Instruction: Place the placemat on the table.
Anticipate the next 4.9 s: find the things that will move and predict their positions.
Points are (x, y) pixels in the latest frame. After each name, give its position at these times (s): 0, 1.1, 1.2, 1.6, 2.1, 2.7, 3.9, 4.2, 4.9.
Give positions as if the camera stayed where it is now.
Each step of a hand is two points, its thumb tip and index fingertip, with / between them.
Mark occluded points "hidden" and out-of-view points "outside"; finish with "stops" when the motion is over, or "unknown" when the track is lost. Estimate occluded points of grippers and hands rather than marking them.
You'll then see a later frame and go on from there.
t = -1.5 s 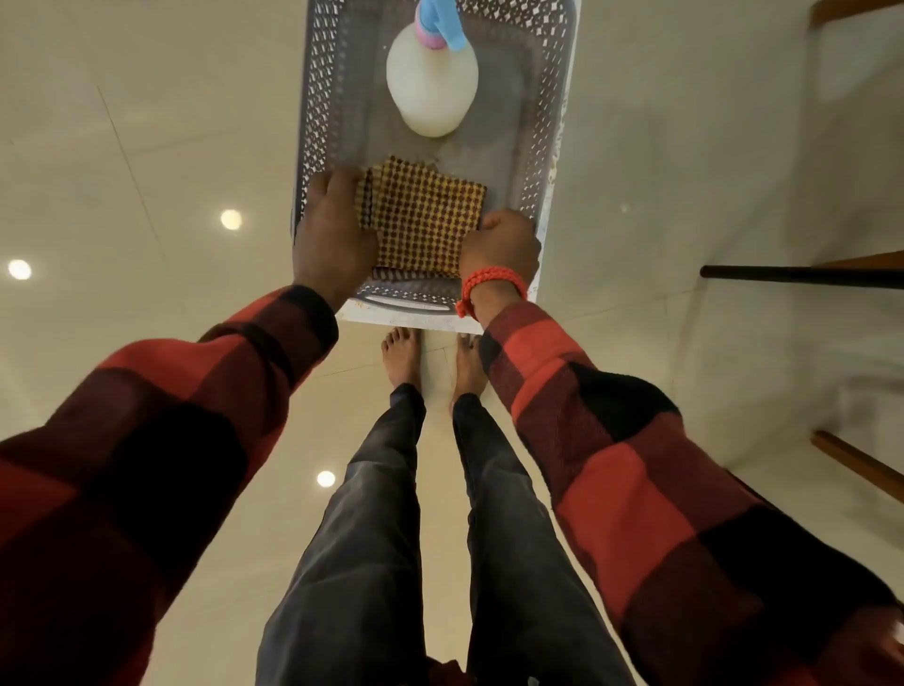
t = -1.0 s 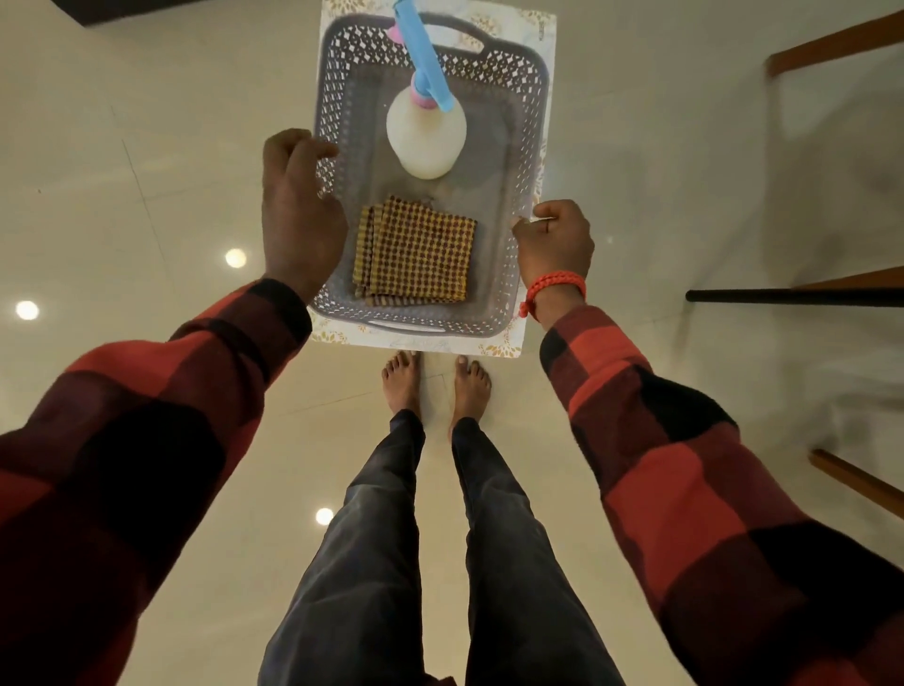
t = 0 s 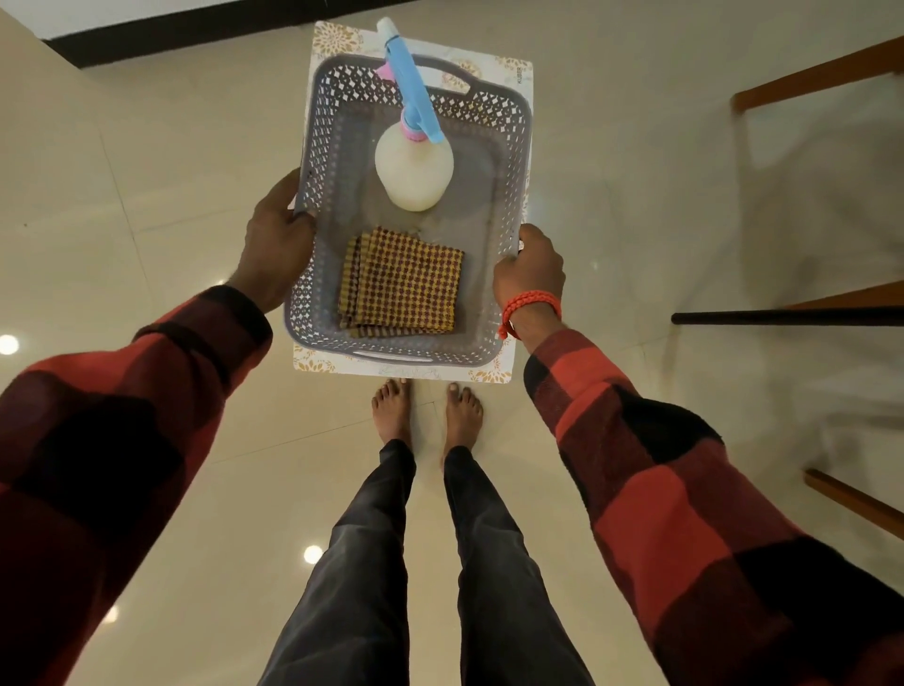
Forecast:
grey plastic basket tray: (410, 212) (366, 182) (361, 184) (361, 176) (394, 210) (423, 207) outside hidden hidden
white floral placemat: (410, 368) (504, 221) (502, 222) (518, 188) (558, 200) (592, 200) hidden hidden hidden
left hand: (310, 221)/(324, 177) (261, 174)/(276, 175) (253, 177)/(269, 177) (253, 175)/(268, 167) (289, 176)/(304, 191) (338, 191)/(335, 207) unknown
right hand: (520, 262)/(510, 254) (492, 252)/(521, 247) (493, 254)/(512, 249) (548, 202)/(564, 142) (591, 234)/(627, 117) (596, 261)/(672, 131) unknown

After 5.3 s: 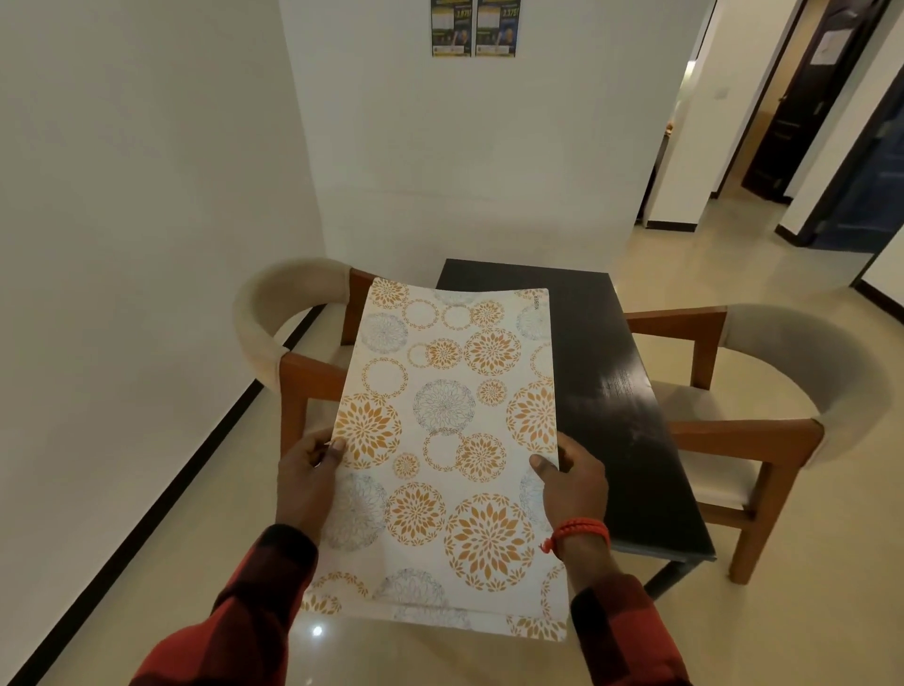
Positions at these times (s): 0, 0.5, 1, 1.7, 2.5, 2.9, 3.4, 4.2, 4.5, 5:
white floral placemat: (442, 455) (451, 412) (456, 368) (472, 343) (467, 341) (463, 343) (463, 343) (464, 331) (467, 318) (492, 300)
white floral placemat: (435, 621) (437, 528) (443, 465) (471, 418) (471, 404) hidden hidden (456, 349) stops
left hand: (340, 442)/(348, 432) (376, 399)/(385, 395) (390, 354)/(395, 350) (419, 337)/(419, 332) (423, 341)/(421, 336) (419, 344)/(416, 337) (417, 343)/(415, 337) (419, 334)/(420, 325) (420, 325)/(423, 311) (438, 306)/(439, 291)
right hand: (537, 457)/(539, 435) (526, 413)/(532, 403) (524, 374)/(533, 369) (529, 348)/(534, 345) (513, 345)/(518, 341) (512, 353)/(514, 348) (516, 356)/(513, 356) (511, 338)/(513, 331) (516, 327)/(519, 319) (549, 312)/(553, 305)

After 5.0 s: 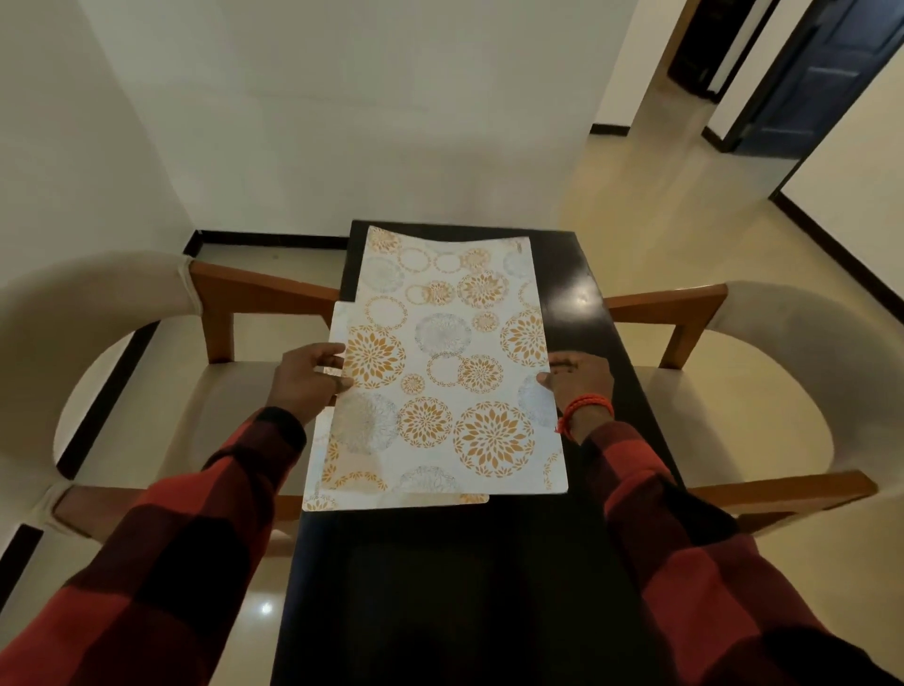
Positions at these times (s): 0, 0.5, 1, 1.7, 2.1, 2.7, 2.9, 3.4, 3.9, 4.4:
white floral placemat: (444, 364) (573, 366) (660, 377) (609, 382) (584, 379) (585, 389) stops
left hand: (348, 387)/(345, 351) (472, 399)/(462, 358) (562, 391)/(564, 362) (539, 400)/(541, 375) (521, 398)/(523, 377) (522, 414)/(525, 395) (522, 411)/(521, 393) (518, 408)/(522, 393) (518, 407)/(517, 394) (527, 417)/(514, 395)
right hand: (542, 380)/(545, 363) (675, 381)/(679, 363) (762, 403)/(766, 385) (686, 398)/(682, 387) (660, 393)/(652, 385) (661, 406)/(660, 399) (658, 405)/(654, 399) (658, 403)/(657, 396) (654, 402)/(641, 385) (649, 401)/(640, 389)

